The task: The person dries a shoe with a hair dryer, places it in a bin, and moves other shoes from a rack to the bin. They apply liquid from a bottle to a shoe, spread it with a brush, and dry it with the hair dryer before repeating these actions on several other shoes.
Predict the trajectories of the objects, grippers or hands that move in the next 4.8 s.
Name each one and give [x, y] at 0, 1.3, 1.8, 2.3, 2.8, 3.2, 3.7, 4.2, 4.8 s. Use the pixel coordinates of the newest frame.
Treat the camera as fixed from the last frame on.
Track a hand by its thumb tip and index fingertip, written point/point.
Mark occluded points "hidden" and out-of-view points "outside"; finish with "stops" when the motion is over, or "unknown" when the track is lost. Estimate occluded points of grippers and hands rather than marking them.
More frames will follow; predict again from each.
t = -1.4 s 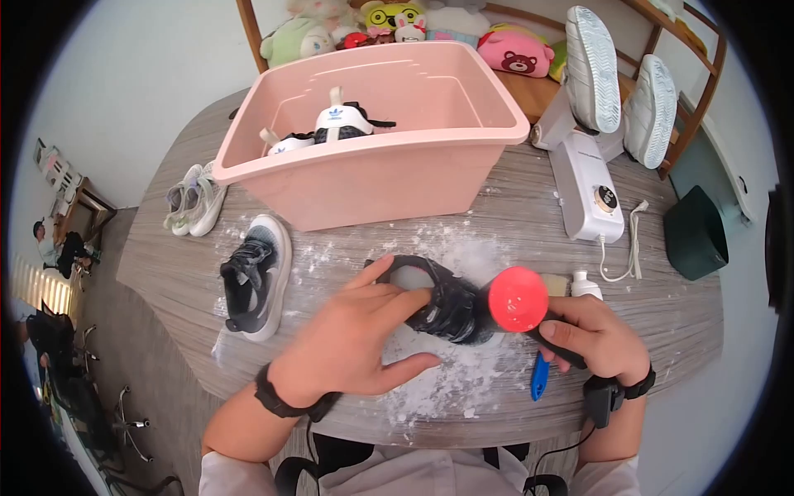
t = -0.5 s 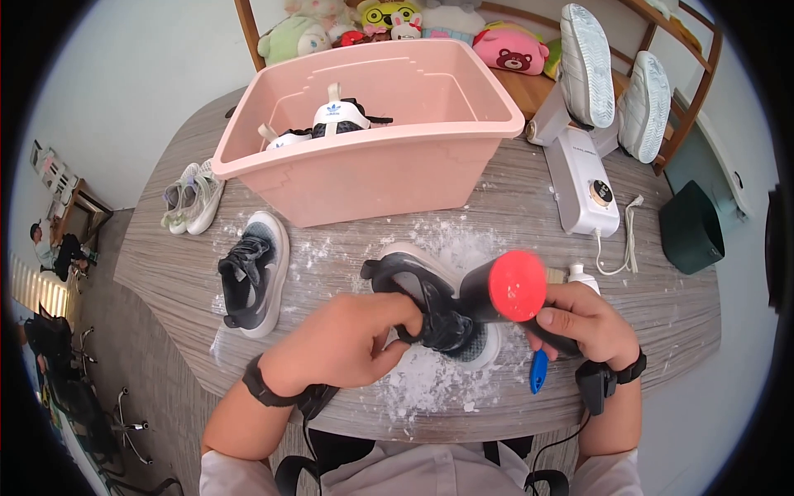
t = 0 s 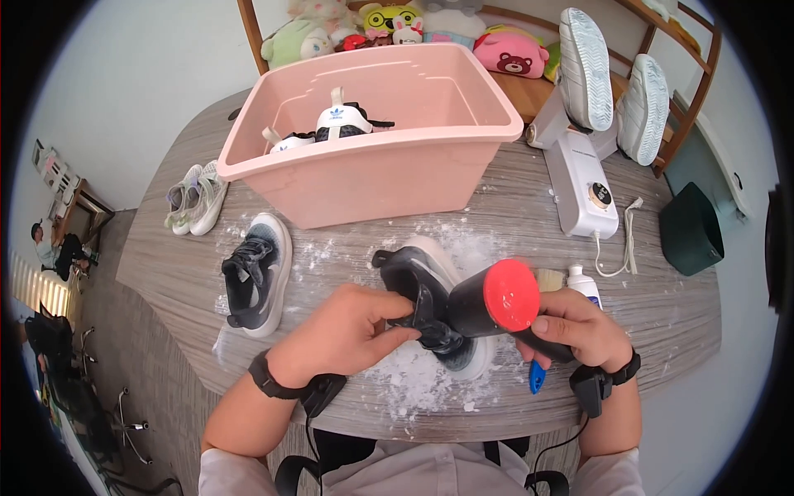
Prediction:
black and red hair dryer: [502, 305] [504, 289] [504, 289] [520, 267] [535, 289] [628, 294] [626, 319] [632, 315] [632, 315]
dark gray sneaker with white sole: [432, 308] [430, 328] [426, 337] [422, 329] [426, 328] [425, 322] [425, 334] [409, 337] [401, 336]
white and gray sneaker: [584, 69] [584, 69] [584, 69] [584, 69] [584, 69] [584, 69] [584, 69] [584, 69] [608, 15]
left hand: [415, 336]/[395, 331] [385, 355]/[407, 343] [410, 382]/[398, 357] [405, 370]/[393, 356] [389, 368]/[395, 359] [390, 355]/[387, 348] [418, 372]/[427, 346] [419, 360]/[428, 306] [411, 351]/[423, 294]
right hand: [532, 319]/[511, 331] [534, 318]/[503, 320] [546, 302]/[502, 317] [556, 278]/[515, 296] [578, 304]/[535, 319] [628, 321]/[629, 308] [625, 349]/[639, 335] [597, 125]/[629, 75] [618, 30]/[629, 18]

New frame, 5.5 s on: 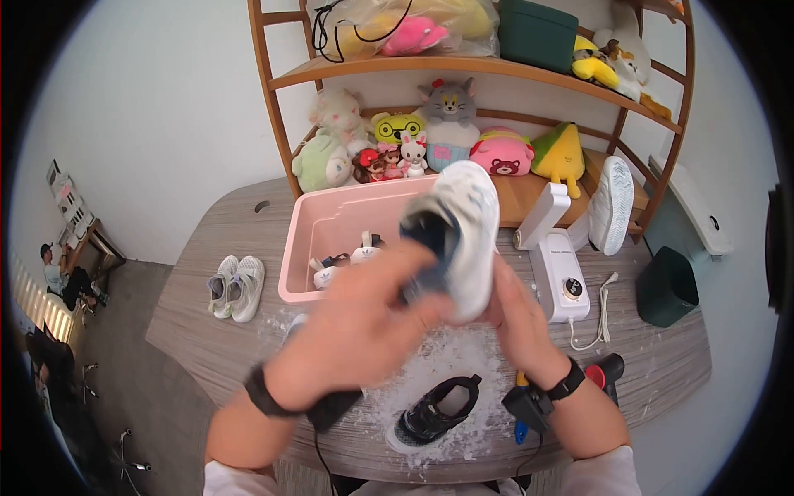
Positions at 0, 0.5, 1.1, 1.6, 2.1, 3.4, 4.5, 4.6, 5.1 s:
dark gray sneaker with white sole: [295, 326] [295, 326] [295, 326] [295, 326] [295, 326] [295, 326] [295, 326] [295, 326] [270, 362]
white and gray sneaker: [455, 239] [416, 260] [412, 266] [411, 266] [410, 265] [410, 265] [389, 261] [392, 261] [395, 263]
white and gray sneaker: [610, 205] [610, 205] [612, 190] [641, 159] [473, 158] [452, 250] [451, 259] stops
left hand: [446, 308]/[432, 265] [425, 238]/[419, 250] [421, 255]/[415, 250] [505, 240]/[499, 192] [496, 183]/[479, 159] [470, 223]/[456, 219] [283, 399]/[270, 354] [285, 404]/[273, 358] [299, 413]/[290, 378]
right hand: [497, 270]/[467, 243] [464, 292]/[470, 269] [608, 215]/[640, 186] [653, 177]/[632, 156] [514, 233]/[516, 200] [471, 285]/[488, 255] [388, 270]/[401, 249] [393, 268]/[407, 250] [356, 244]/[347, 225]

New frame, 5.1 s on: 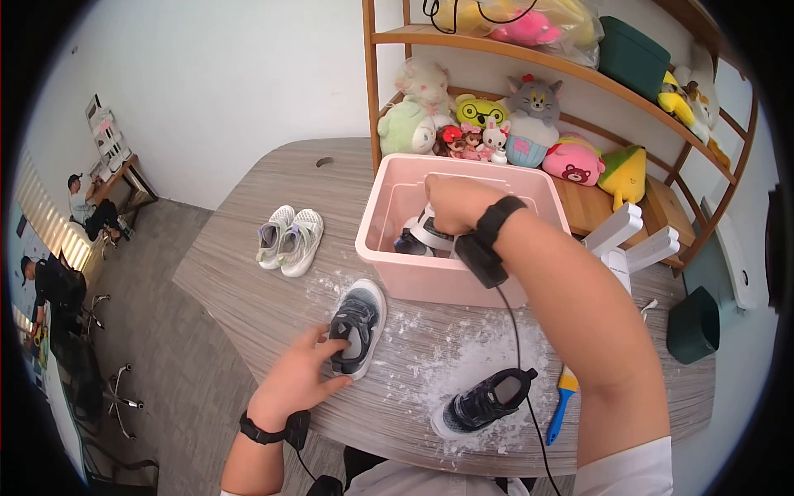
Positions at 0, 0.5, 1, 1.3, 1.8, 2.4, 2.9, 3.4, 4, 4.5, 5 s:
dark gray sneaker with white sole: [483, 404] [483, 404] [483, 404] [483, 404] [483, 404] [483, 404] [489, 400] [500, 421] [669, 233] [636, 198] [635, 214]
dark gray sneaker with white sole: [356, 329] [319, 306] [622, 266] [657, 192] [688, 216] [678, 222] [674, 233] stops
left hand: [348, 385]/[346, 345] [305, 371]/[292, 349] [477, 402]/[500, 346] [431, 406]/[448, 356] [408, 399]/[415, 368] [427, 427]/[442, 403] [469, 451]/[494, 405] [516, 389]/[500, 387] [523, 356]/[530, 341] [422, 352]/[423, 339] [284, 269]/[281, 243]
right hand: [443, 217]/[434, 196] [470, 236]/[460, 228] [606, 323]/[608, 263] [651, 212]/[667, 204] [688, 215]/[700, 216] [674, 224]/[686, 229] [666, 290]/[686, 271] [522, 440]/[529, 385] [666, 231]/[704, 208] [628, 197]/[659, 182] [575, 405]/[565, 392]

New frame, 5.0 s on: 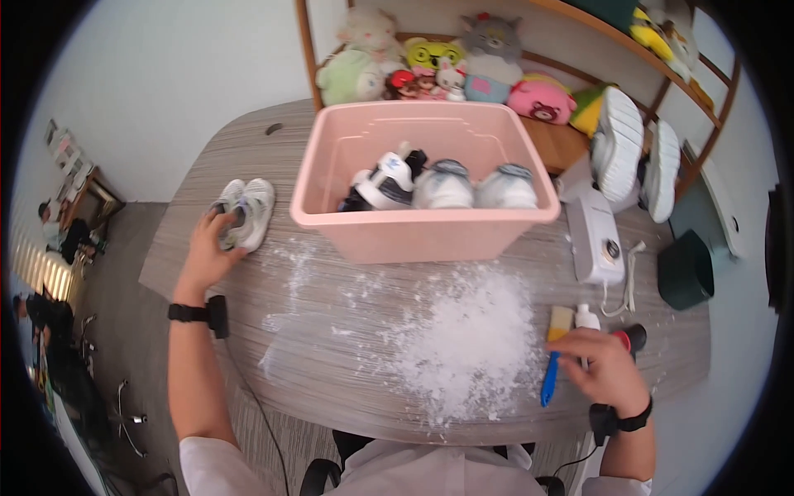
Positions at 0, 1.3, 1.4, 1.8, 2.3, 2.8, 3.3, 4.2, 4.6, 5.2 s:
white and pale green mesh shoe: [252, 215] [442, 332] [453, 330] [490, 320] [484, 312] [483, 321] [477, 330] [480, 339] [481, 338] [494, 344]
blue-handled brush: [555, 351] [520, 339] [526, 341] [536, 339] [526, 354] [542, 338] [557, 324] [568, 326] [554, 336] [555, 325]
left hand: [235, 246]/[228, 219] [422, 384]/[418, 372] [434, 381]/[430, 369] [448, 357]/[452, 348] [451, 362]/[458, 346] [448, 364]/[457, 347] [443, 356]/[455, 344] [446, 364]/[453, 353] [443, 344]/[461, 340] [486, 364]/[496, 323]
right hand: [569, 364]/[556, 349] [526, 328]/[524, 334] [527, 327]/[522, 339] [543, 329]/[539, 333] [528, 345]/[526, 350] [567, 310]/[552, 326] [571, 304]/[559, 318] [582, 292]/[570, 314] [567, 301]/[558, 322] [569, 288]/[559, 312]

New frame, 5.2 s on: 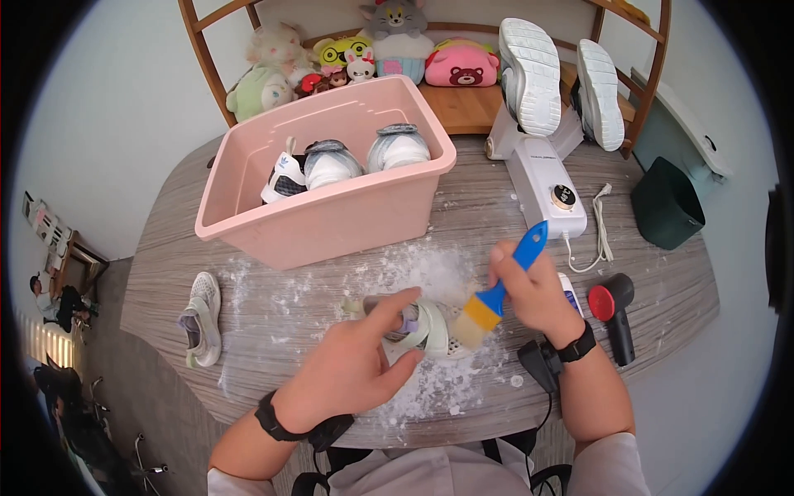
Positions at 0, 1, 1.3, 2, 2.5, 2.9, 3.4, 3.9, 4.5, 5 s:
white and pale green mesh shoe: [419, 327] [396, 347] [402, 342] [396, 348] [402, 358] [402, 356] [408, 366] [411, 326] [418, 316] [413, 313]
blue-handled brush: [496, 294] [483, 315] [483, 298] [498, 280] [503, 298] [504, 288] [516, 271] [506, 276] [522, 286] [495, 302]
left hand: [409, 352]/[410, 303] [393, 338]/[387, 328] [388, 332]/[386, 335] [390, 336]/[362, 336] [399, 367]/[378, 349] [399, 364]/[382, 347] [401, 372]/[384, 360] [401, 365]/[413, 360] [396, 357]/[407, 356] [423, 376]/[437, 360]
right hand: [499, 245]/[497, 277] [477, 263]/[478, 299] [480, 259]/[477, 291] [507, 232]/[493, 266] [510, 254]/[494, 282] [508, 243]/[493, 275] [526, 222]/[509, 263] [506, 233]/[500, 269] [525, 295]/[519, 272] [565, 345]/[556, 303]

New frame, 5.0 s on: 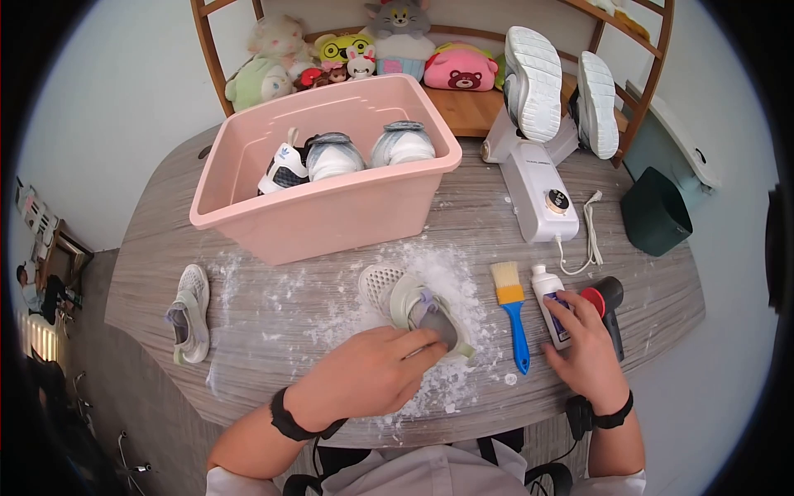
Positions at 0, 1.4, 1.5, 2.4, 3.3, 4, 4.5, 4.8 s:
white and pale green mesh shoe: [413, 310] [432, 294] [431, 293] [429, 290] [431, 292] [432, 293] [432, 295] [435, 299]
white bottle with blue label: [553, 306] [497, 342] [489, 343] [493, 356] [504, 342] [512, 332] [516, 317] [515, 308]
left hand: [423, 373]/[437, 357] [424, 358]/[429, 348] [424, 360]/[429, 350] [424, 356]/[427, 346] [419, 361]/[436, 319] [417, 360]/[433, 321] [419, 357]/[428, 325] [415, 354]/[423, 328]
right hand: [559, 344]/[551, 303] [483, 358]/[489, 323] [475, 356]/[485, 327] [463, 368]/[473, 342] [471, 350]/[479, 327] [479, 343]/[489, 331] [479, 331]/[486, 318] [481, 323]/[489, 308]

